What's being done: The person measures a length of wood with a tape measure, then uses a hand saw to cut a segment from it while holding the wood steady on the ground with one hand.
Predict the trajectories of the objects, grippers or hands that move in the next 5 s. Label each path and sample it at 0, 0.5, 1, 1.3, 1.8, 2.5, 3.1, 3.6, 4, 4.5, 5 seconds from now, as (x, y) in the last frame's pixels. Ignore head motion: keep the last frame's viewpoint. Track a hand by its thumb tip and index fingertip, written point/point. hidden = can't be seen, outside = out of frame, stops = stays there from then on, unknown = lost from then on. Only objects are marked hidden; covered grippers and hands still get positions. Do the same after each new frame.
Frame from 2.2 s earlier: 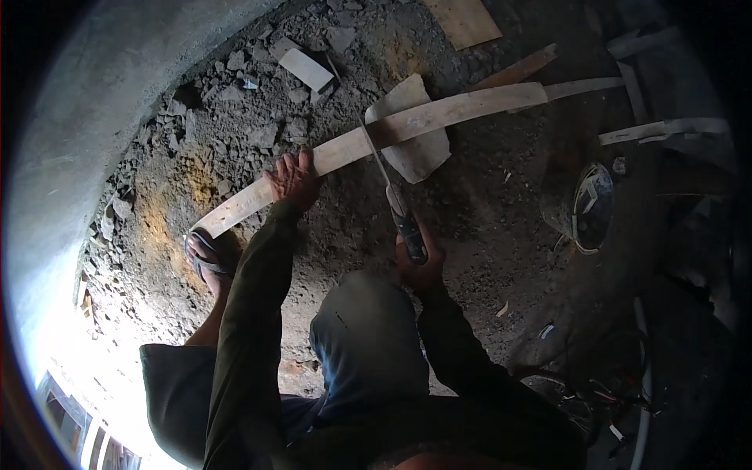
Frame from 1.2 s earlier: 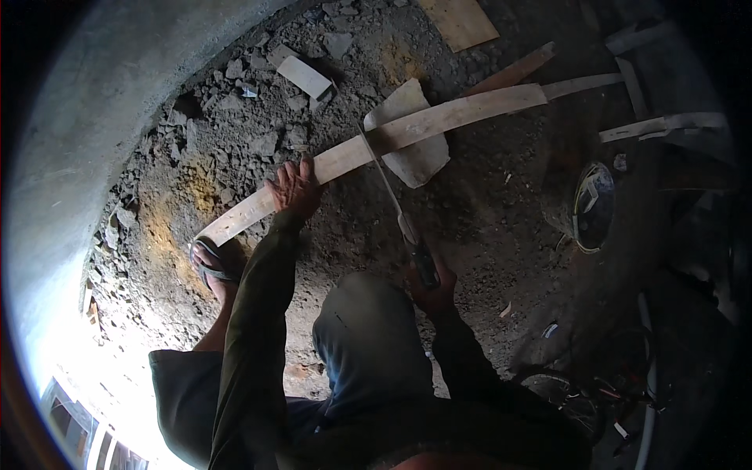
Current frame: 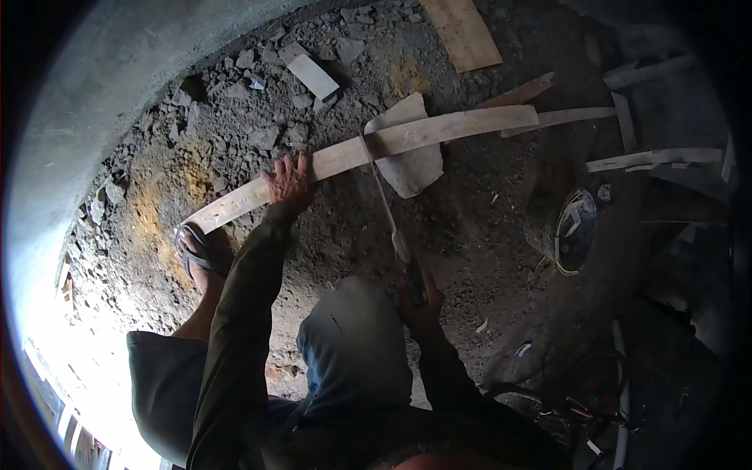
hand saw with dark handle: (392, 223) (391, 209) (394, 226) (395, 224) (392, 223) (391, 237) (396, 237) (387, 183) (391, 228) (480, 251) (483, 228)
right hand: (401, 264)/(411, 242) (405, 277)/(416, 251) (401, 286)/(416, 261) (400, 269)/(414, 244) (400, 274)/(411, 250) (400, 275)/(409, 249) (402, 267)/(409, 241) (397, 254)/(400, 232) (396, 261)/(404, 240) (454, 300)/(473, 283) (415, 236)/(459, 209)

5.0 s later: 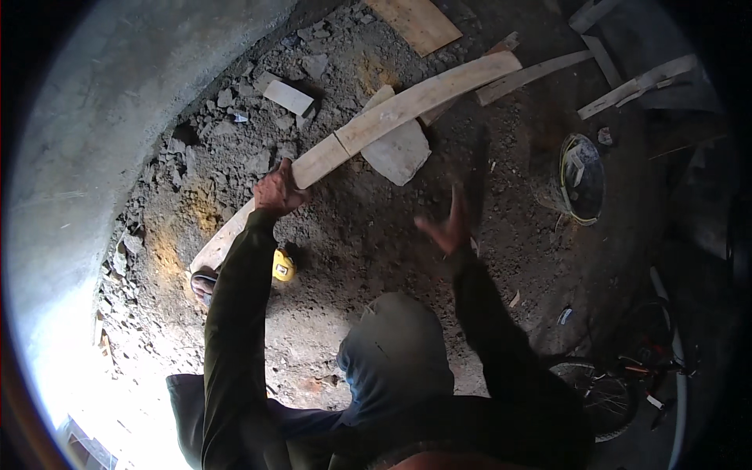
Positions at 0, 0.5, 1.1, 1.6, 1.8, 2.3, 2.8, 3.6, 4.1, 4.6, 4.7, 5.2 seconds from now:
hand saw with dark handle: (478, 188) (478, 188) (478, 188) (469, 192) (467, 193) (480, 226) (408, 214) (336, 228) (332, 188) (338, 263) (340, 209) (340, 235)
long pale wooden plank: (343, 145) (340, 129) (335, 160) (337, 165) (336, 166) (352, 172) (337, 159) (341, 159) (350, 152) (332, 167) (346, 158) (341, 157)
whitish stone slab: (391, 139) (384, 147) (288, 183) (282, 177) stops
left hand: (304, 191)/(290, 168) (302, 183)/(283, 161) (303, 204)/(283, 181) (314, 206)/(282, 187) (312, 206)/(281, 186) (317, 213)/(292, 193) (315, 198)/(289, 176) (316, 199)/(292, 173) (314, 200)/(293, 170) (306, 208)/(286, 179) (316, 200)/(295, 173) (310, 198)/(290, 172)
right hand: (421, 222)/(456, 186) (386, 187)/(416, 145) (306, 247)/(336, 195) (444, 248)/(463, 226) (447, 260)/(462, 239) (473, 284)/(487, 272) (445, 286)/(457, 262) (385, 260)/(394, 235) (387, 257)/(394, 233) (394, 297)/(400, 269) (399, 275)/(402, 249) (394, 284)/(402, 257)

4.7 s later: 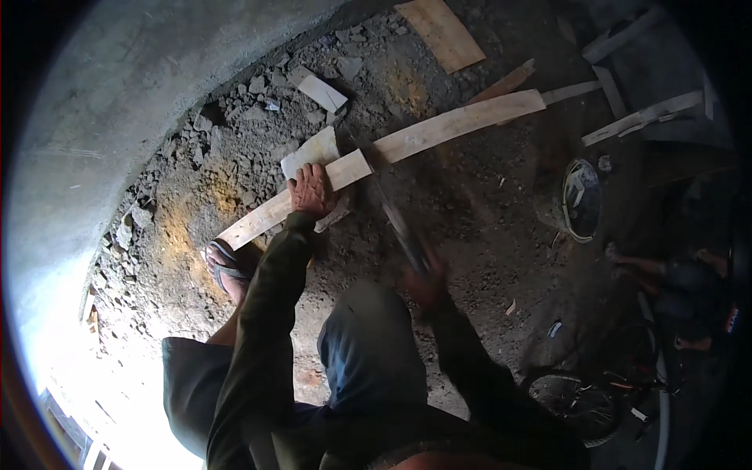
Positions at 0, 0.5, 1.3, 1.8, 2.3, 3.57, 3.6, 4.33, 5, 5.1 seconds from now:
hand saw with dark handle: (384, 200) (390, 221) (395, 238) (368, 155) (371, 157) (386, 232) (383, 215) (375, 171) (374, 177) (368, 169)
left hand: (334, 197)/(317, 169) (329, 194)/(312, 167) (326, 194)/(308, 170) (334, 187)/(314, 162) (335, 188)/(317, 160) (326, 188)/(308, 165) (327, 187)/(309, 164) (333, 182)/(315, 159) (324, 182)/(311, 159) (331, 185)/(314, 163)
right hand: (411, 272)/(416, 248) (408, 279)/(417, 254) (398, 273)/(405, 249) (382, 210)/(394, 187) (393, 227)/(401, 202) (392, 232)/(395, 205) (395, 237)/(400, 209) (402, 232)/(408, 209) (398, 238)/(402, 215) (396, 229)/(399, 206)

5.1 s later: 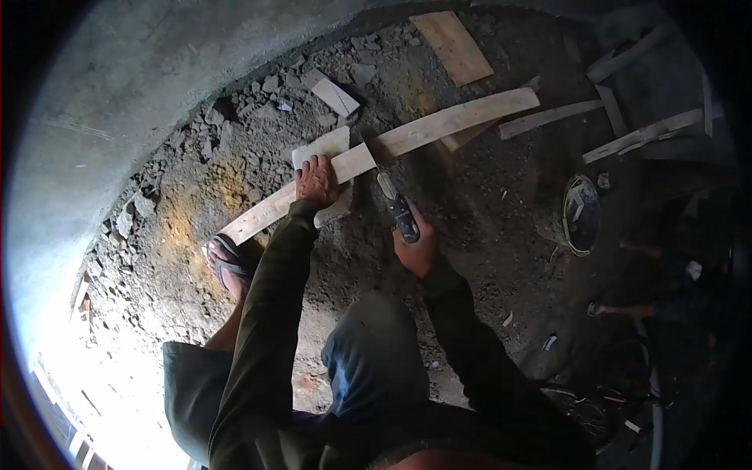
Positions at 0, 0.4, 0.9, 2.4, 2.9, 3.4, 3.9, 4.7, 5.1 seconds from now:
hand saw with dark handle: (380, 170) (394, 182) (386, 195) (404, 267) (387, 188) (399, 263) (381, 188) (396, 246) (401, 255)
long pale wooden plank: (371, 154) (384, 167) (371, 169) (368, 182) (380, 174) (365, 180) (373, 173) (360, 177) (359, 178)
left hand: (338, 187)/(323, 163) (355, 197)/(334, 169) (352, 198)/(324, 174) (337, 209)/(328, 183) (345, 206)/(337, 178) (339, 210)/(328, 179) (345, 201)/(335, 174) (342, 206)/(326, 177) (337, 206)/(323, 179)
right hand: (403, 233)/(407, 210) (407, 241)/(414, 221) (401, 246)/(409, 218) (410, 303)/(417, 275) (408, 267)/(413, 244) (415, 297)/(423, 266) (408, 269)/(409, 248) (411, 297)/(423, 270) (417, 317)/(427, 288)

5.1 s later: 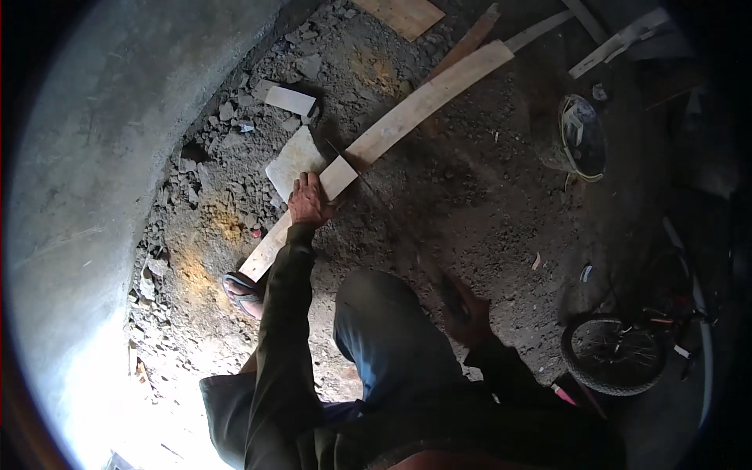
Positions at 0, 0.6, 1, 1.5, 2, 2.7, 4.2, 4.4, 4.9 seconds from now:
hand saw with dark handle: (405, 235) (377, 193) (403, 233) (381, 184) (398, 213) (391, 213) (351, 154) (396, 222) (402, 229)
long pale wooden plank: (350, 164) (354, 159) (350, 160) (362, 154) (359, 157) (351, 157) (358, 150) (353, 155) (349, 157)
right hand: (436, 293)/(440, 261) (418, 255)/(419, 224) (438, 276)/(438, 248) (419, 249)/(416, 222) (426, 270)/(425, 242) (428, 265)/(427, 231) (369, 198)/(377, 167) (422, 271)/(425, 242) (434, 260)/(431, 237)

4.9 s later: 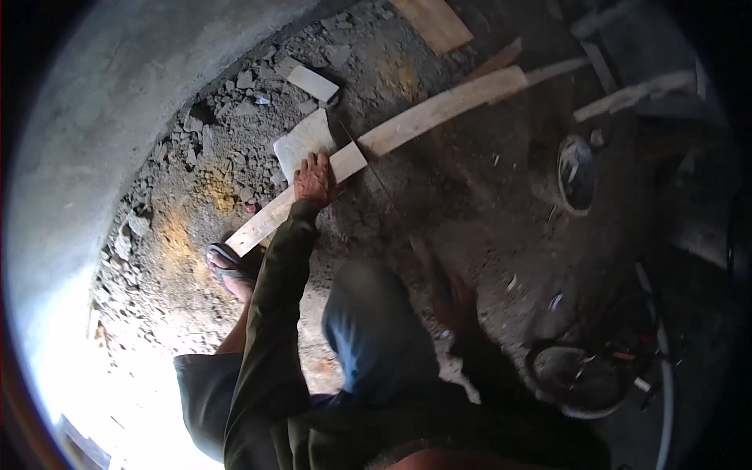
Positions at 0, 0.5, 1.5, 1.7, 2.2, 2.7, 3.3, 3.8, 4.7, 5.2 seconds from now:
hand saw with dark handle: (407, 229) (390, 174) (398, 172) (412, 237) (387, 180) (416, 243) (384, 162) (410, 237) (395, 184) (397, 185)
long pale wooden plank: (361, 153) (376, 152) (382, 148) (362, 152) (371, 150) (363, 152) (377, 150) (363, 155) (374, 149) (373, 150)
right hand: (431, 263)/(433, 241) (418, 256)/(420, 224) (429, 247)/(432, 218) (435, 280)/(439, 253) (420, 237)/(427, 214) (435, 291)/(441, 264) (413, 231)/(420, 203) (429, 279)/(435, 254) (422, 241)/(427, 221) (424, 256)/(427, 234)

